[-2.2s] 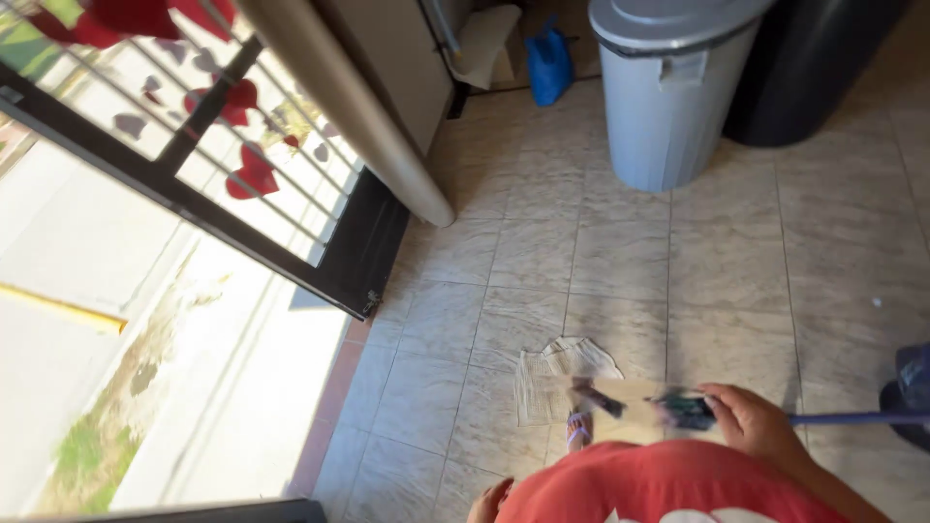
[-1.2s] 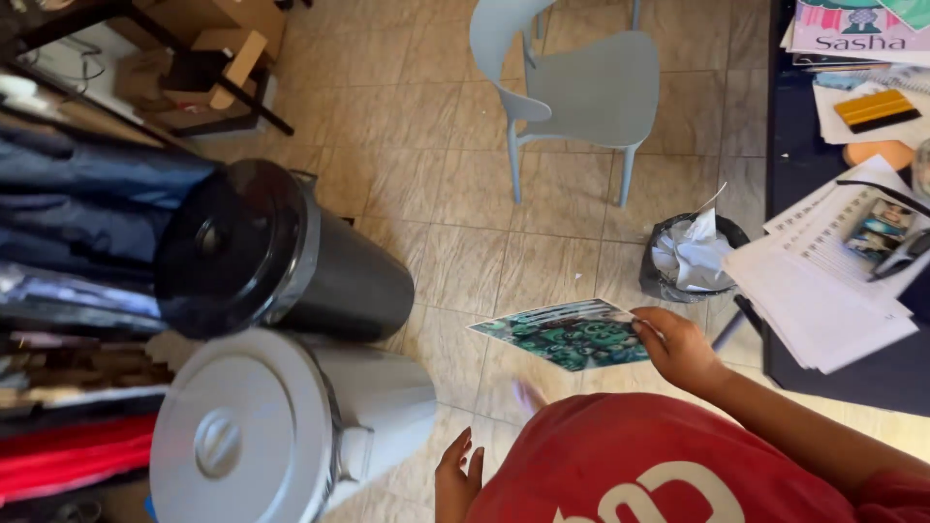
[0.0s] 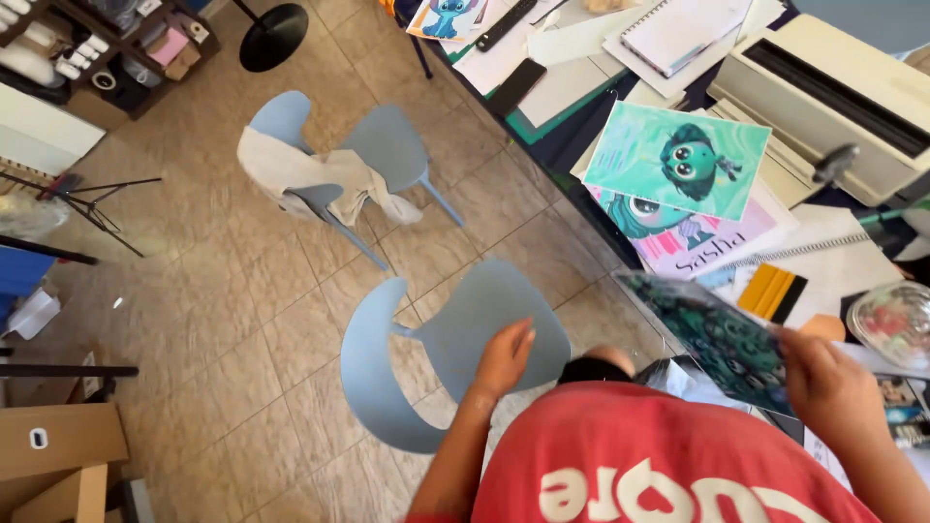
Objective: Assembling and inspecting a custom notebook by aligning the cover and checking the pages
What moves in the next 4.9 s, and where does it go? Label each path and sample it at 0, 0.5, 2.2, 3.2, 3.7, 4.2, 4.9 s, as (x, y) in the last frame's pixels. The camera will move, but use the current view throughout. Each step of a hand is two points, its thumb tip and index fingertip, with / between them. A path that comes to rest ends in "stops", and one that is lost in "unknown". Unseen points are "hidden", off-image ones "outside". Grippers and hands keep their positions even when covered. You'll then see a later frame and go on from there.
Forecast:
dark green character collage sheet: (712, 341) (732, 282) hidden hidden (685, 269) hidden hidden
teal swirl sheet with one character: (680, 160) (683, 173) (584, 98) stops
pink Sasha notebook cover and page stack: (697, 232) (697, 232) (669, 209) (687, 210) (668, 196) (685, 216) (748, 159)
left hand: (533, 334)/(532, 318) (626, 152)/(591, 141) (602, 156)/(632, 138) (629, 165)/(645, 147) (627, 163)/(629, 161) (624, 159)/(626, 152) (614, 118)/(637, 90)
right hand: (793, 361)/(783, 336) (778, 283)/(769, 273) unknown

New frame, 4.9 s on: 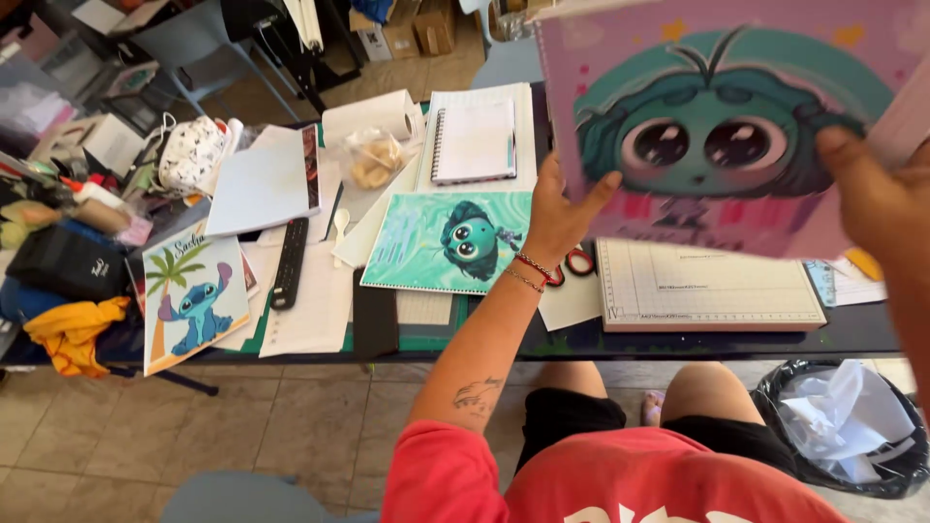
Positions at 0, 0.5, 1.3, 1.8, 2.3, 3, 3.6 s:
dark green character collage sheet: hidden hidden (759, 66) (789, 55) (813, 46) (721, 241) (722, 232)
pink Sasha notebook cover and page stack: (719, 131) (720, 159) (741, 186) (730, 203) (726, 183) (405, 210) (234, 351)
left hand: (613, 180)/(576, 148) (626, 195)/(608, 171) (649, 212)/(636, 184) (660, 239)/(654, 221) (620, 242)/(626, 231) (409, 283)/(375, 255) (278, 391)/(273, 350)
right hand: (829, 130)/(850, 120) (786, 177)/(799, 151) (816, 186)/(833, 172) unknown

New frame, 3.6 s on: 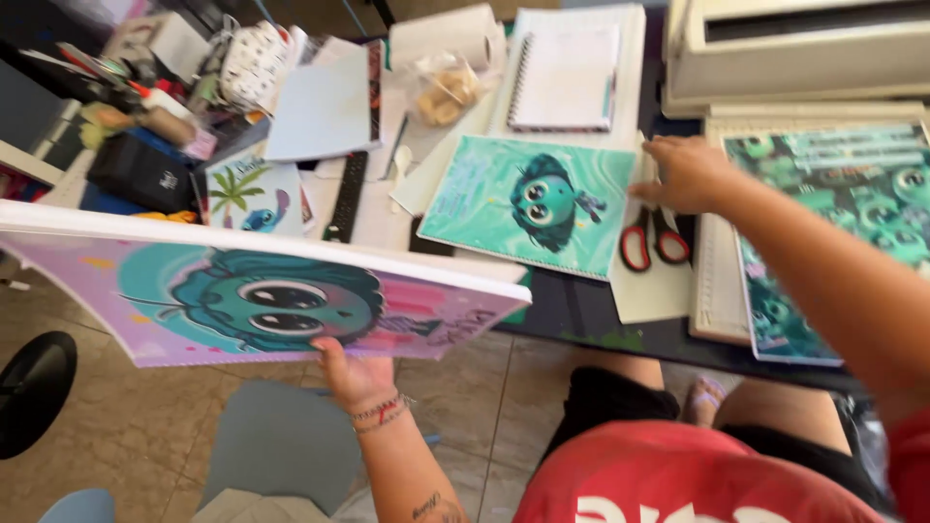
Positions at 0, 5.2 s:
teal swirl sheet with one character: (530, 203) (496, 411)
pink Sasha notebook cover and page stack: (276, 291) (459, 242)
left hand: (316, 337)/(314, 293) (437, 280)/(445, 247)
right hand: (632, 190)/(650, 150) (737, 483)/(712, 420)

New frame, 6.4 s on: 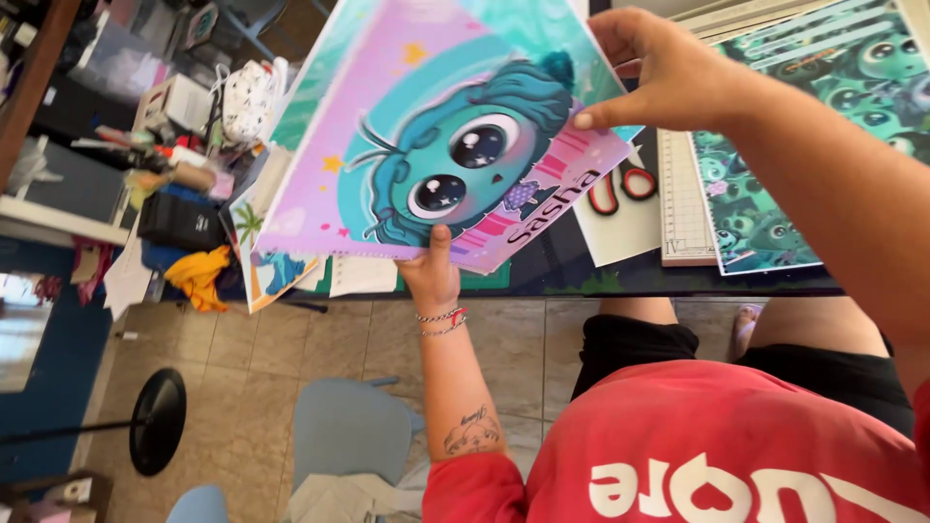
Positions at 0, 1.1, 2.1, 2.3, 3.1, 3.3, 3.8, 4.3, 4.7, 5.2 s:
pink Sasha notebook cover and page stack: (443, 153) (892, 43) (810, 49) (796, 56) (619, 41) (496, 77) (551, 196) (551, 195) (557, 193) (561, 196)
left hand: (440, 226)/(400, 202) (760, 128)/(712, 91) (710, 137)/(687, 101) (709, 123)/(686, 87) (573, 140)/(514, 100) (465, 146)/(412, 119) (508, 209)/(494, 192) (601, 312)/(573, 242) (594, 304)/(575, 239) (596, 305)/(576, 240)
right hand: (582, 128)/(579, 43) outside (912, 48)/outside (928, 47)/outside (803, 97)/outside (701, 126)/(672, 20) (605, 247)/(606, 217) (615, 233)/(608, 206) (627, 237)/(604, 217) (624, 237)/(604, 220)

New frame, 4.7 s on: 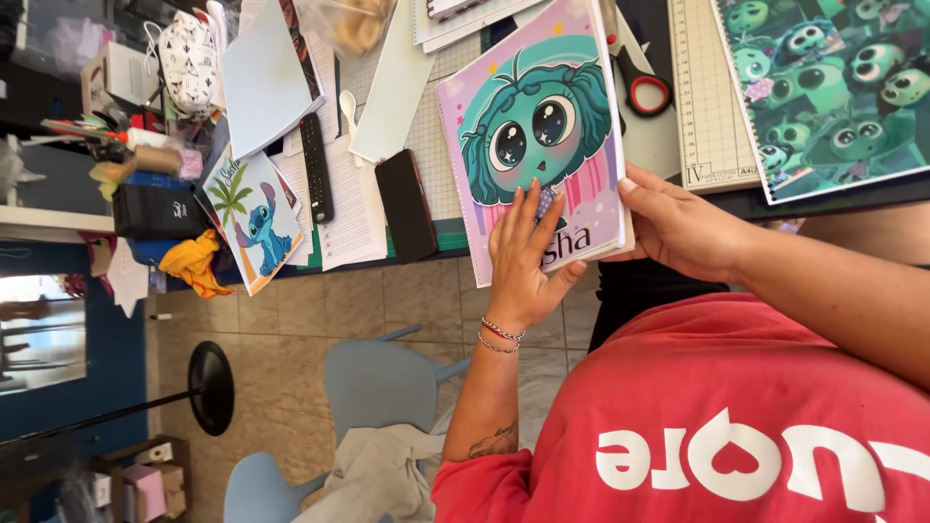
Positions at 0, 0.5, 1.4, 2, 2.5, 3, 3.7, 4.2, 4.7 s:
dark green character collage sheet: (836, 80) (836, 80) (836, 80) (836, 80) (904, 22) (712, 50) (496, 186) (561, 194) (596, 192)
pink Sasha notebook cover and page stack: (535, 142) (540, 144) (536, 147) (539, 141) (509, 159) (457, 160) (471, 178) (505, 172) (514, 153)
left hand: (589, 270)/(561, 195) (592, 269)/(563, 195) (587, 264)/(564, 196) (521, 245)/(519, 218) (428, 274)/(456, 287) (414, 274)/(446, 273) (451, 254)/(476, 251) (490, 241)/(504, 252) (494, 243)/(510, 230)
right hand: (622, 186)/(595, 160) (619, 186)/(595, 164) (618, 182)/(596, 164) (618, 212)/(618, 174) outside (859, 142)/(882, 93) (598, 206)/(563, 172) (609, 182)/(615, 136) (615, 141)/(621, 113)

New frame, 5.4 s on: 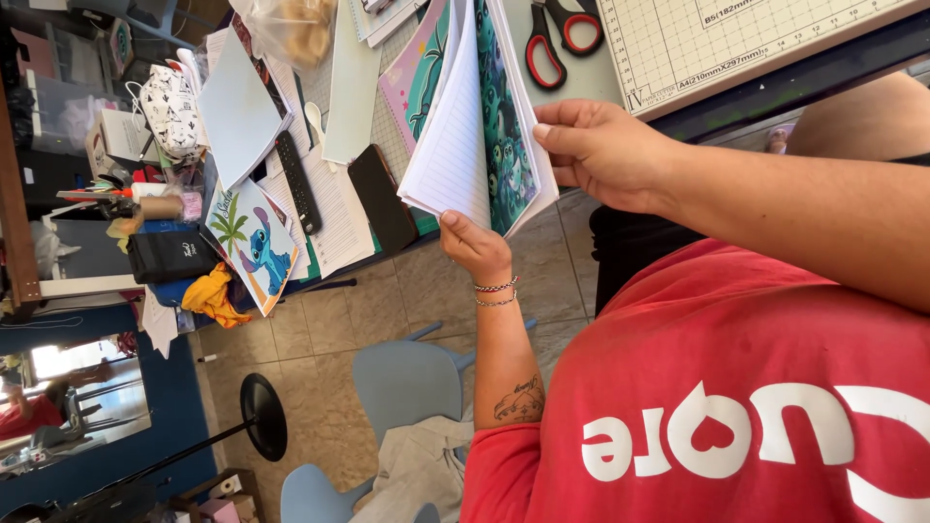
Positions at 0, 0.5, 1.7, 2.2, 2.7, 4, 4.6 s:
dark green character collage sheet: (506, 131) (505, 139) (445, 138) (422, 108) (475, 53) stops
pink Sasha notebook cover and page stack: (453, 123) (462, 126) (452, 119) (403, 143) (438, 131) (420, 140) (428, 141)
left hand: (446, 217)/(468, 216) (457, 219)/(482, 223) (460, 215)/(480, 223) (416, 235)/(447, 234) (447, 218)/(469, 210) (467, 224)/(465, 184) (488, 228)/(464, 181)
right hand: (530, 133)/(515, 120) (528, 136)/(516, 124) (558, 209)/(540, 145) (596, 112)/(574, 50) unknown

